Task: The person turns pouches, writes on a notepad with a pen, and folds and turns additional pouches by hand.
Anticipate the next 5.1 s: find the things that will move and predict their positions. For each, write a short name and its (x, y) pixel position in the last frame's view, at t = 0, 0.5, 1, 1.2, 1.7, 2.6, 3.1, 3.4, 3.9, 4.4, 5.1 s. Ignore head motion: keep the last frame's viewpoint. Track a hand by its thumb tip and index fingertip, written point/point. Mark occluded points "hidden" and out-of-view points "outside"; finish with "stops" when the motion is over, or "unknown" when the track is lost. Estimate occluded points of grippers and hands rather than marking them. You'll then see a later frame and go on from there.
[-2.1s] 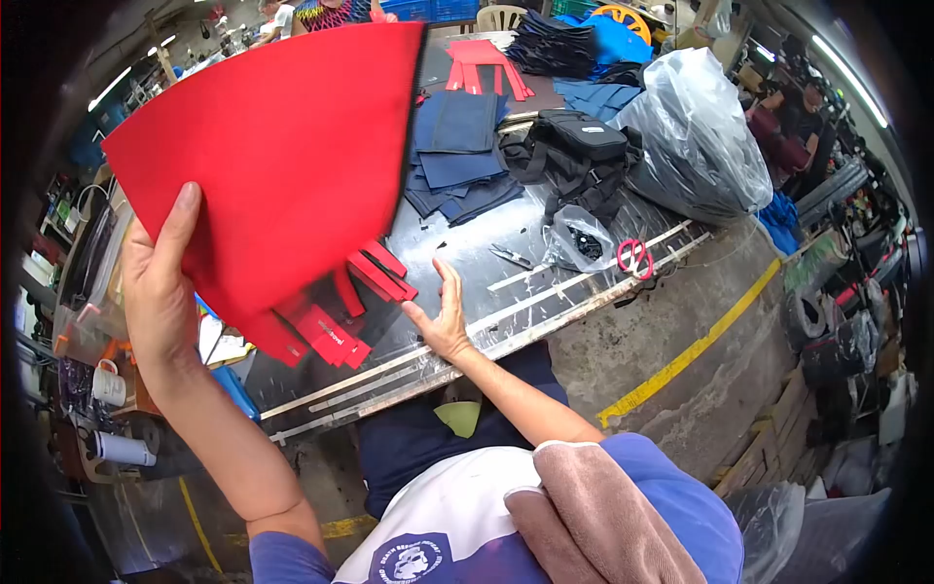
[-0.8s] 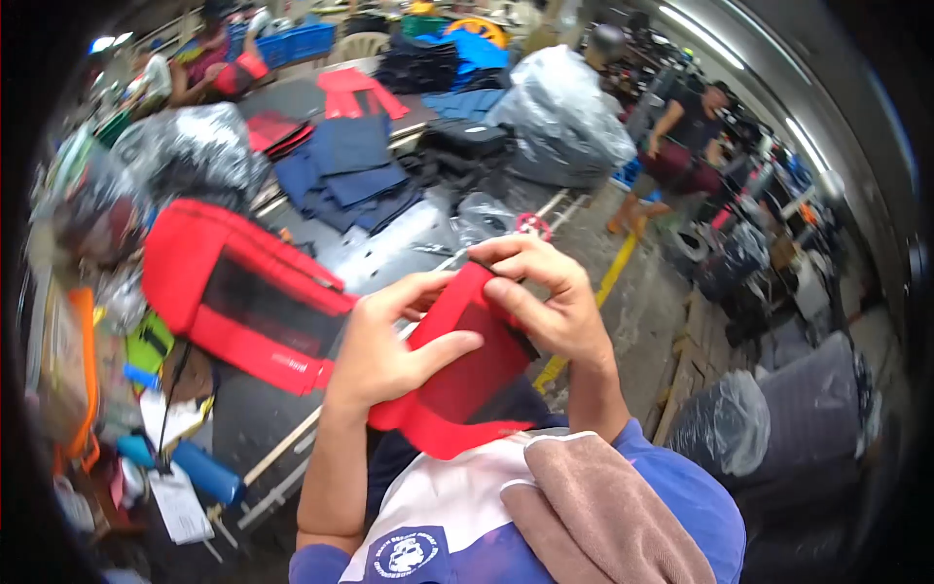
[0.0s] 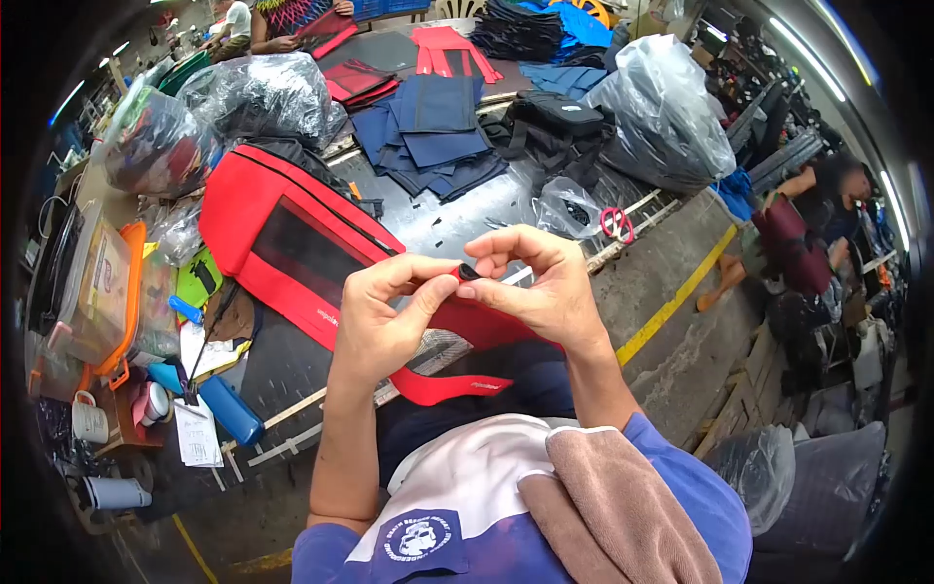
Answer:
red mesh zipper pouch: (470, 321) (491, 317) (440, 308) (439, 305) (438, 297) (440, 293) (437, 292) (435, 290) (433, 287) (450, 308) (463, 295)
left hand: (451, 286)/(452, 270) (440, 264)/(442, 253) (333, 272)/(338, 274) (337, 279)/(341, 282) (317, 291)/(319, 287) (303, 307)/(305, 294) (298, 309)/(300, 293) (338, 286)/(335, 273) (329, 282)/(329, 271) (317, 284)/(319, 276) (364, 290)/(350, 273)
right hand: (466, 291)/(471, 250) (510, 301)/(509, 281) (502, 268)/(498, 258) (497, 264)/(494, 260) (505, 249)/(502, 243) (516, 246)/(514, 238) (520, 246)/(519, 237) (520, 238)/(517, 237) (529, 238)/(529, 233) (531, 238)/(530, 232) (538, 225)/(534, 223)

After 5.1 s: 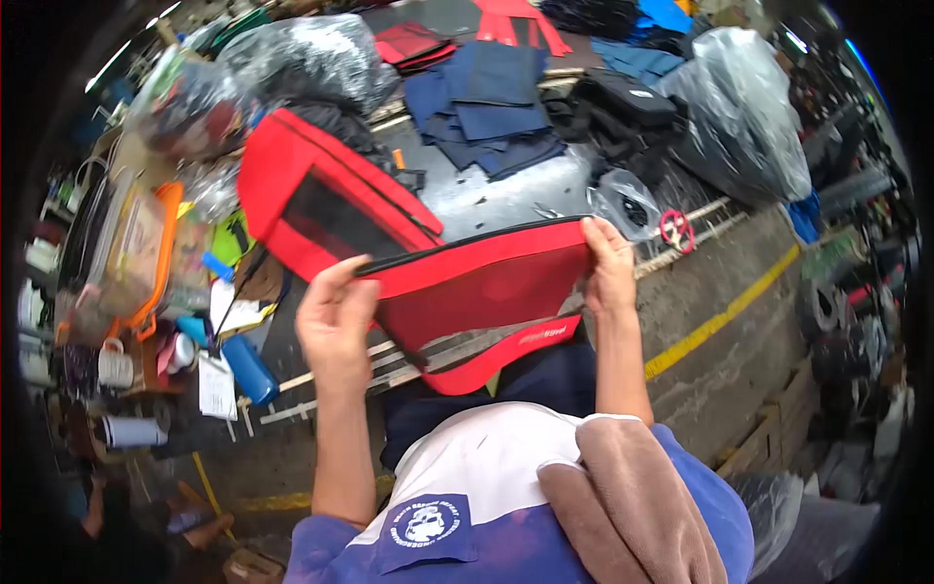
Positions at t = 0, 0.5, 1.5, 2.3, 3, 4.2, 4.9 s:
red mesh zipper pouch: (482, 299) (511, 300) (553, 317) (483, 341) (412, 327) (429, 329) (444, 324)
small black zipper slider: hidden hidden hidden hidden hidden (432, 253) (457, 236)
left hand: (369, 285)/(356, 266) (485, 301)/(470, 263) (496, 345)/(491, 340) (397, 303)/(393, 314) (476, 289)/(470, 299) (423, 292)/(431, 289) (447, 277)/(458, 242)
right hand: (583, 226)/(580, 223) (578, 234)/(575, 234) (534, 296)/(537, 281) (559, 224)/(555, 199) (631, 201)/(637, 200) (448, 266)/(455, 260) (451, 247)/(470, 249)

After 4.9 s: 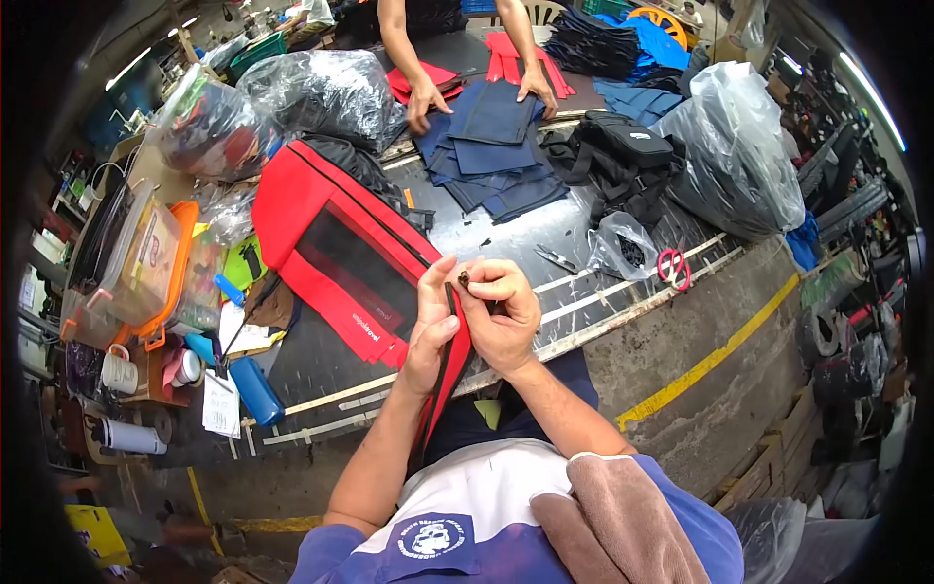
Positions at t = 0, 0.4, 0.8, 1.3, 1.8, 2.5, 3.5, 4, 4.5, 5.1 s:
red mesh zipper pouch: (450, 358) (440, 368) (435, 357) (441, 356) (458, 362) (467, 369) (452, 384) (429, 367) (434, 367) (437, 365)
small black zipper slider: (464, 277) (452, 283) (467, 273) (502, 269) (486, 271) (475, 300) (456, 304) (447, 292) (442, 296) (454, 285)
left hand: (454, 315)/(464, 283) (444, 319)/(446, 299) (435, 302)/(433, 298) (442, 296)/(437, 298) (449, 300)/(445, 297) (470, 309)/(459, 310) (427, 312)/(438, 321) (419, 303)/(417, 299) (431, 307)/(426, 309) (445, 287)/(439, 281)
right hand: (458, 287)/(476, 290) (449, 292)/(464, 296) (471, 284)/(481, 273) (507, 273)/(504, 248) (489, 282)/(481, 258) (487, 306)/(474, 281) (459, 316)/(449, 292) (460, 293)/(450, 280) (454, 295)/(443, 287) (455, 294)/(451, 276)

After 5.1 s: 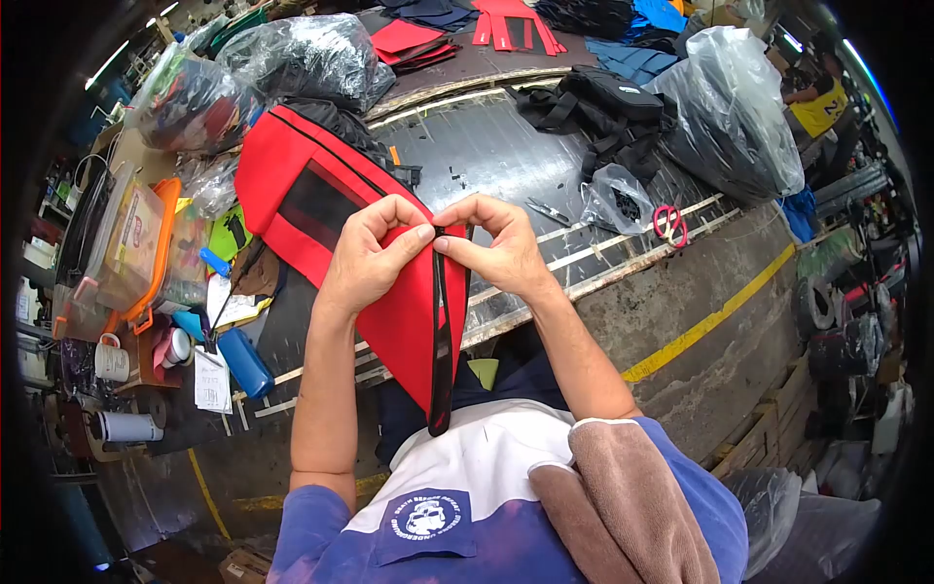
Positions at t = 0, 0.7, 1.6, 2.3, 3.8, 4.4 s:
small black zipper slider: (439, 232) (438, 233) (433, 241) (433, 259) (443, 261) (440, 256)
left hand: (430, 234)/(424, 228) (438, 256)/(438, 255) (434, 262)/(427, 266) (435, 275)/(426, 278) (447, 277)/(433, 282) (438, 282)/(426, 288)
right hand: (440, 242)/(436, 223) (444, 241)/(436, 221) (447, 241)/(436, 229) (448, 255)/(437, 246) (458, 265)/(448, 250) (448, 259)/(443, 228)

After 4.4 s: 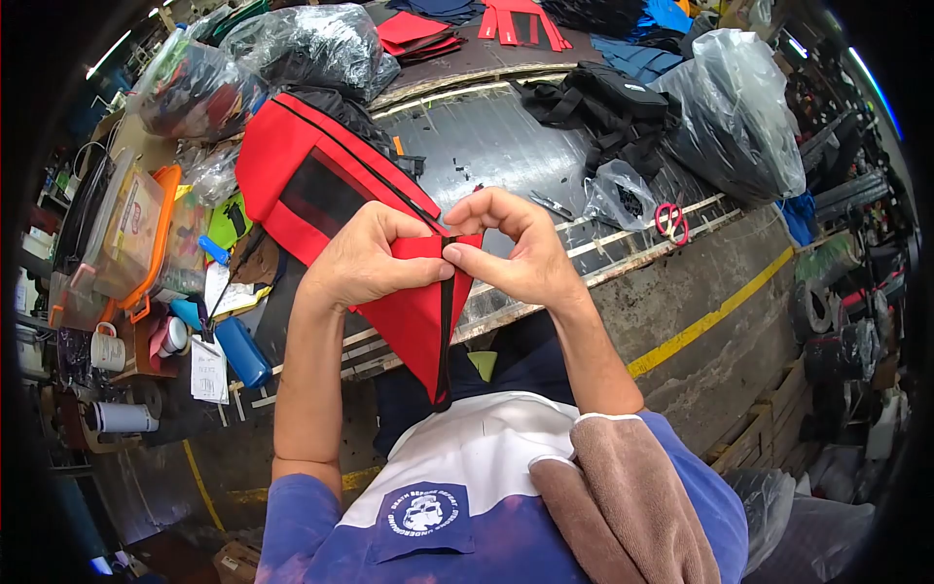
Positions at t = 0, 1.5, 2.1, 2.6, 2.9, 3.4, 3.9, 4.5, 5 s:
red mesh zipper pouch: (423, 314) (378, 293) (460, 309) (454, 297) (444, 288) (435, 293) (382, 313) (459, 301) (453, 294)
left hand: (444, 270)/(432, 276) (304, 145)/(292, 146) (470, 251)/(451, 247) (428, 234)/(408, 233) (416, 230)/(408, 210) (355, 230)/(358, 221) (301, 205)/(329, 203) (389, 229)/(401, 215) (356, 244)/(359, 240)
right hand: (456, 246)/(451, 216) (497, 272)/(483, 262) (517, 229)/(507, 206) (487, 241)/(493, 212) (478, 269)/(478, 245) (519, 275)/(520, 267) (448, 423)/(434, 380) (472, 268)/(497, 266) (523, 241)/(520, 233)

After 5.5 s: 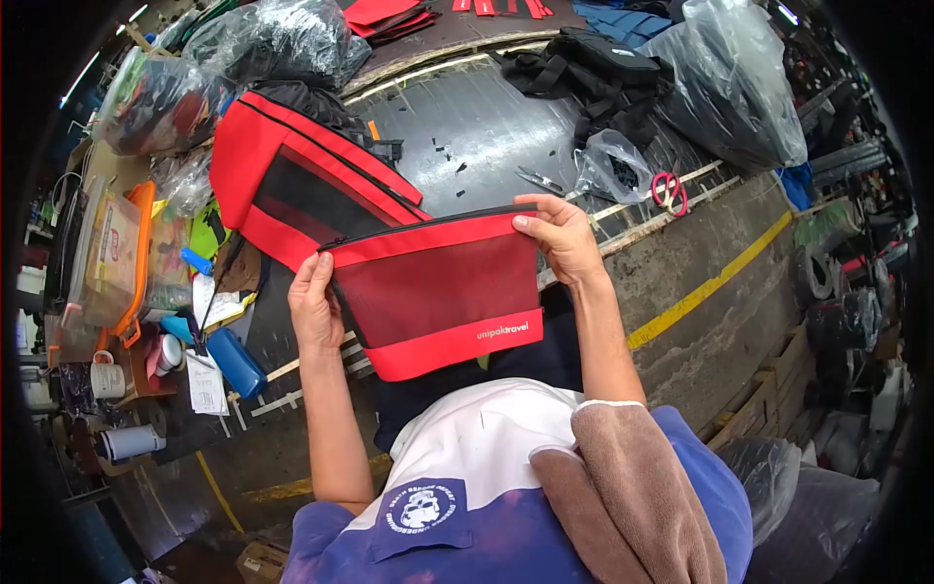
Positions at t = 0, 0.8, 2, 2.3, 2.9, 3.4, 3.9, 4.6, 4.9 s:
red mesh zipper pouch: (438, 292) (398, 232) (465, 89) (465, 89) (460, 85) (471, 206) (475, 235) (518, 264) (482, 295)
left hand: (326, 251)/(327, 248) (257, 248)/(251, 230) (293, 150)/(286, 119) (303, 137)/(291, 107) (450, 322)/(446, 301) (406, 285)/(341, 251) (414, 287)/(385, 252) (420, 286)/(415, 263) (439, 285)/(418, 255)
right hand: (519, 214)/(514, 203) (498, 168)/(486, 159) (514, 248)/(510, 242) (507, 208)/(509, 196) (507, 95)/(518, 95) (583, 169)/(588, 160) (584, 201)/(587, 192) (611, 182)/(579, 171) (587, 189)/(543, 179)

